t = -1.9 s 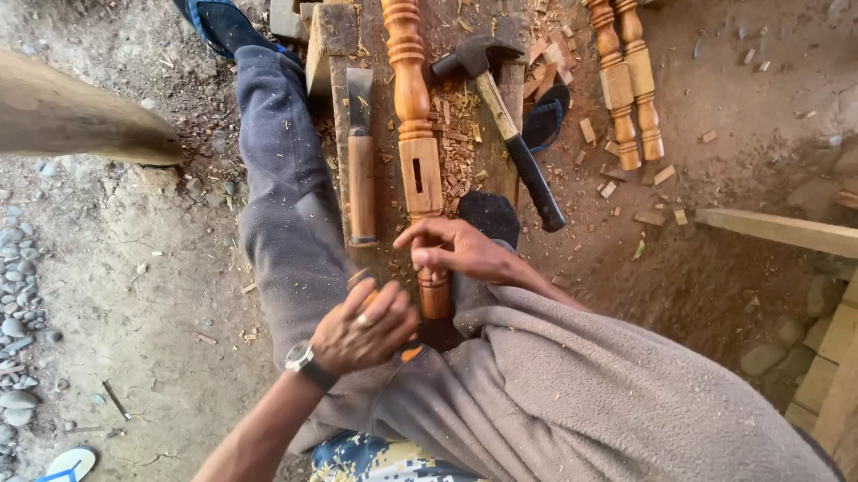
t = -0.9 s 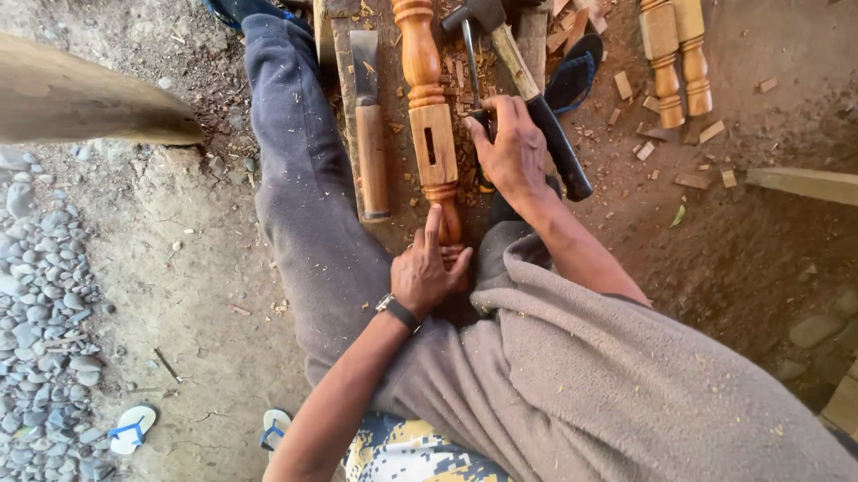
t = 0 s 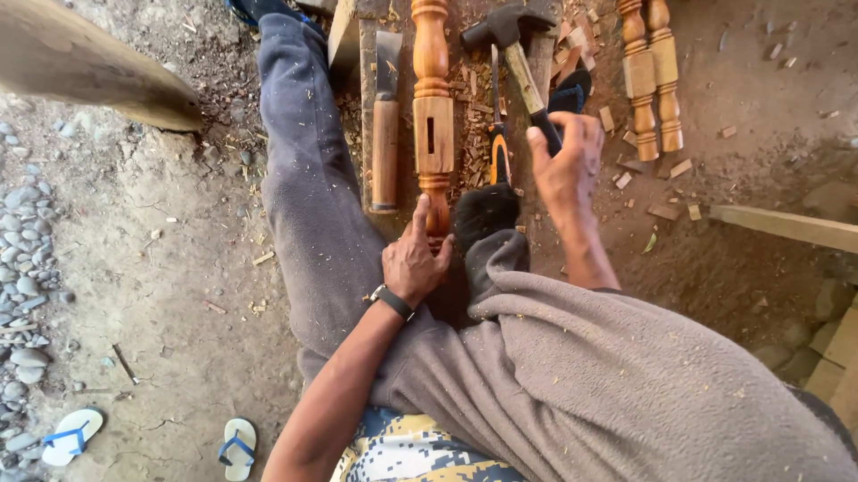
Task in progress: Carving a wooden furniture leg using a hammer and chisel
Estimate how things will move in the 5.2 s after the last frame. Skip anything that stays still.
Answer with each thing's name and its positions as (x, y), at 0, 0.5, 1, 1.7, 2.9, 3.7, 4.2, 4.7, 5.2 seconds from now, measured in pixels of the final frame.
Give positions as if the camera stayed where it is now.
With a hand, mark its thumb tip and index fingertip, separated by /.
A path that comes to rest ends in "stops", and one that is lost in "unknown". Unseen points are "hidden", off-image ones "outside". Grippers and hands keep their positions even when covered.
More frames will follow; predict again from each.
claw hammer with wooden handle and black grip: (530, 94) (533, 92) (597, 48) (562, 152) (594, 195) (579, 151) (631, 161) (576, 144) (572, 163)
wide chisel with wooden handle: (386, 120) (386, 120) (386, 120) (393, 114) (510, 102) (482, 107) (473, 108) (477, 104) (471, 74)
left hand: (451, 241)/(425, 195) (434, 238)/(424, 191) (425, 237)/(415, 197) (390, 146)/(410, 138) (527, 128)/(520, 91) (503, 136)/(509, 104) (488, 133)/(479, 112) (489, 143)/(493, 124) (499, 94)/(499, 84)
right hand: (534, 128)/(549, 119) (533, 124)/(549, 107) (579, 67)/(595, 62) (541, 183)/(542, 203) (556, 192)/(563, 210) (592, 157)/(602, 160) (616, 132)/(624, 145) (612, 147)/(618, 151) (565, 174)/(577, 177)

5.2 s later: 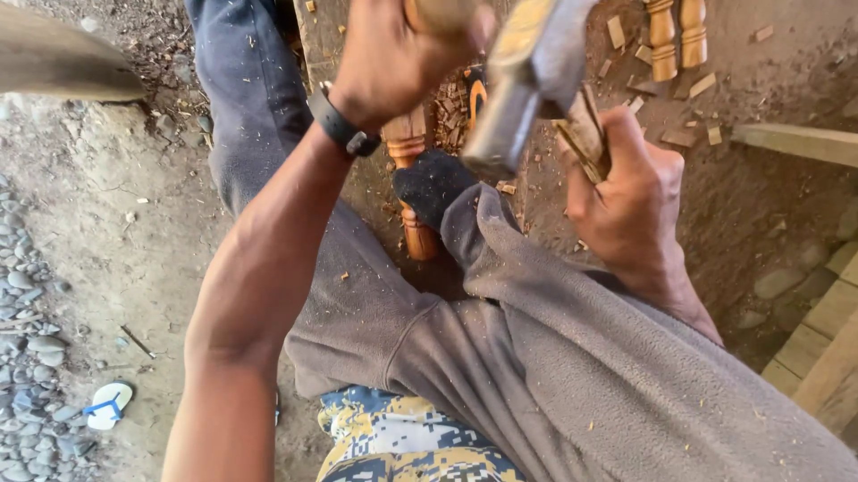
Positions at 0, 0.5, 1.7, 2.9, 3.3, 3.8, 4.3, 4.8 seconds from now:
claw hammer with wooden handle and black grip: (579, 131) (671, 138) (628, 121) (657, 125) (648, 127) (639, 151) (627, 119) (672, 129)
wide chisel with wooden handle: (436, 16) (486, 71) (445, 77) (505, 66) (501, 70) (481, 91) (481, 102) outside
left hand: (476, 47)/(476, 30) (510, 122)/(511, 64) (480, 140)/(485, 73) (537, 112)/(534, 63) (533, 115)/(528, 69) (506, 135)/(507, 100) (498, 134)/(515, 94) (438, 19)/outside
right hand: (571, 141)/(585, 147) (609, 143)/(637, 132) (654, 113)/(676, 111) (613, 159)/(622, 142) (609, 154)/(621, 137) (631, 150)/(652, 155) (604, 137)/(624, 149) (620, 139)/(646, 141)

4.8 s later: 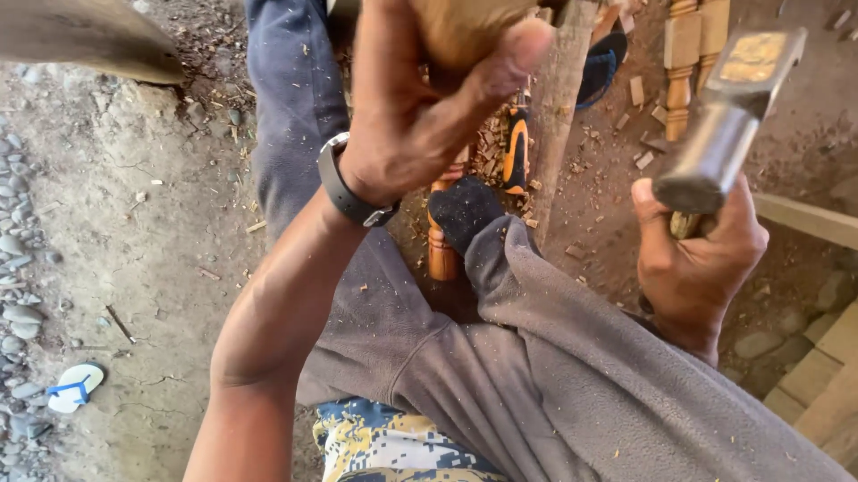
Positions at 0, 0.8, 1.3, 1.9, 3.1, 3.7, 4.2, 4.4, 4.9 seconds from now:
claw hammer with wooden handle and black grip: (700, 181) (665, 192) (537, 195) (568, 237) (647, 179) (568, 203) (590, 204) (660, 189) (658, 186)
wide chisel with wooden handle: (463, 33) (391, 124) (299, 171) (385, 111) (429, 100) (439, 175) (445, 223) (442, 104) (281, 239)
left hand: (519, 58)/outside (443, 102)/(430, 92) (441, 159)/(447, 156) (434, 123)/(422, 113) (483, 106)/(479, 93) (472, 132)/(462, 127) (490, 193)/(466, 190) (479, 116)/(465, 117) (327, 241)/(314, 242)
right hand: (649, 183)/(674, 188) (639, 197)/(661, 211) (610, 166)/(616, 178) (610, 145)/(625, 166) (625, 181)/(651, 209) (614, 172)/(625, 205) (624, 177)/(625, 193) (639, 193)/(653, 202) (642, 196)/(650, 214)

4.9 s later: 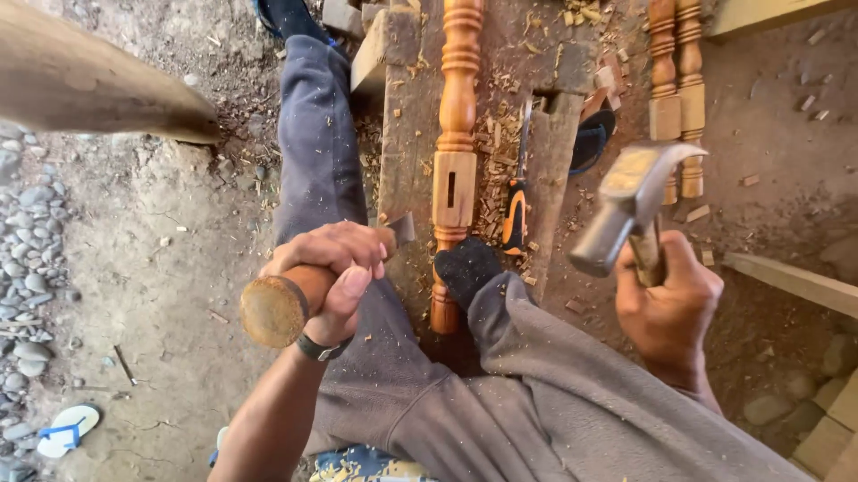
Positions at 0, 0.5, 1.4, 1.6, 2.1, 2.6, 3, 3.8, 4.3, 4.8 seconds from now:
claw hammer with wooden handle and black grip: (643, 238) (641, 245) (589, 264) (548, 267) (572, 247) (695, 230) (611, 204) (765, 289) (737, 282) (718, 280)
wide chisel with wooden handle: (328, 272) (388, 240) (426, 242) (469, 204) (435, 227) (506, 103) (468, 77) (494, 98) stops
orange and black screwdriver: (517, 185) (517, 185) (517, 185) (517, 185) (517, 185) (517, 185) (517, 185) (483, 101) (438, 117) (440, 153)
left hand: (362, 276)/(350, 276) (436, 227)/(423, 227) (466, 253)/(448, 243) (471, 253)/(454, 246) (490, 224)/(474, 222) (531, 183)/(541, 170) (507, 164)/(516, 160) (483, 108)/(497, 50) (402, 73)/(420, 38) (485, 147)/(462, 132)
right hand: (630, 247)/(638, 263) (626, 252)/(635, 266) (593, 248)/(599, 261) (585, 243)/(598, 251) (591, 235)/(601, 248) (629, 232)/(639, 236) (580, 238)/(608, 238) (681, 261)/(710, 276) (661, 259)/(696, 270) (653, 258)/(685, 267)

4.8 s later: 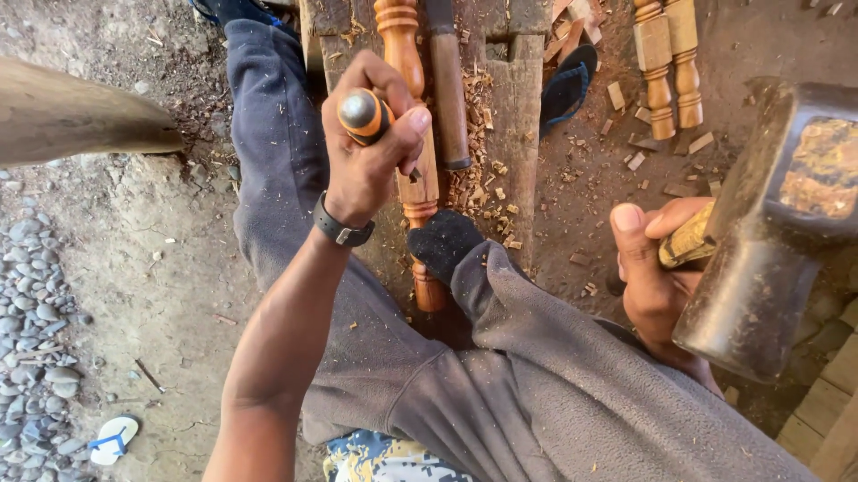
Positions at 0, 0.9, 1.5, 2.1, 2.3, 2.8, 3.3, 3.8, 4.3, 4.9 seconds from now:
claw hammer with wooden handle and black grip: (704, 234) (576, 203) (535, 208) (582, 203) (588, 207) (588, 211) (537, 193) (575, 195) (581, 194) (600, 200)
orange and black screwdriver: (379, 131) (458, 182) (428, 182) (396, 123) (375, 141) (388, 158) (419, 185) (406, 74) (430, 245) (322, 158)
left hand: (424, 118)/(396, 105) (496, 201)/(480, 196) (470, 194)/(457, 189) (456, 123)/(442, 134) (439, 143)/(417, 153) (442, 168)/(424, 175) (467, 197)/(459, 181) (457, 79)/(442, 94) (472, 288)/(449, 288) (377, 148)/(334, 123)
right hand: (631, 217)/(666, 223) (582, 204)/(591, 198) (558, 211)/(559, 206) (581, 208)/(588, 204) (582, 209)/(590, 209) (576, 219)/(585, 215) (576, 193)/(577, 204) (556, 211)/(568, 210) (561, 216)/(576, 212) (580, 213)/(598, 221)

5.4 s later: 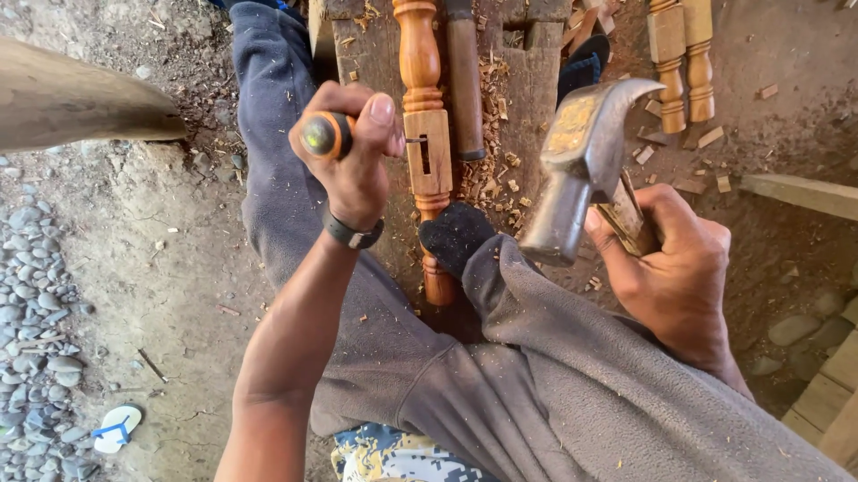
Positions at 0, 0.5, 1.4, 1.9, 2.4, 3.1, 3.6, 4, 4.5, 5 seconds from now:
claw hammer with wooden handle and black grip: (621, 214) (567, 224) (605, 181) (622, 192) (627, 192) (577, 178) (549, 191) (612, 191) (570, 129) (551, 79)
orange and black screwdriver: (351, 137) (435, 175) (422, 77) (425, 91) (430, 104) (452, 131) (440, 160) (424, 117) (441, 250) (462, 244)
left hand: (389, 108)/(383, 121) (478, 134)/(462, 146) (466, 75)/(445, 106) (481, 125)/(461, 124) (487, 136)/(470, 133) (488, 174)/(471, 158) (485, 189)/(462, 172) (471, 105)/(446, 128) (489, 257)/(460, 259) (506, 278)/(482, 274)
right hand: (591, 220)/(614, 226) (580, 187)/(607, 200) (600, 192)/(619, 189) (615, 190)/(631, 198) (615, 193)/(634, 202) (612, 169)/(611, 178) (577, 183)/(583, 190) (595, 189)/(612, 198) (548, 144)/(568, 137) (542, 109)/(554, 87)

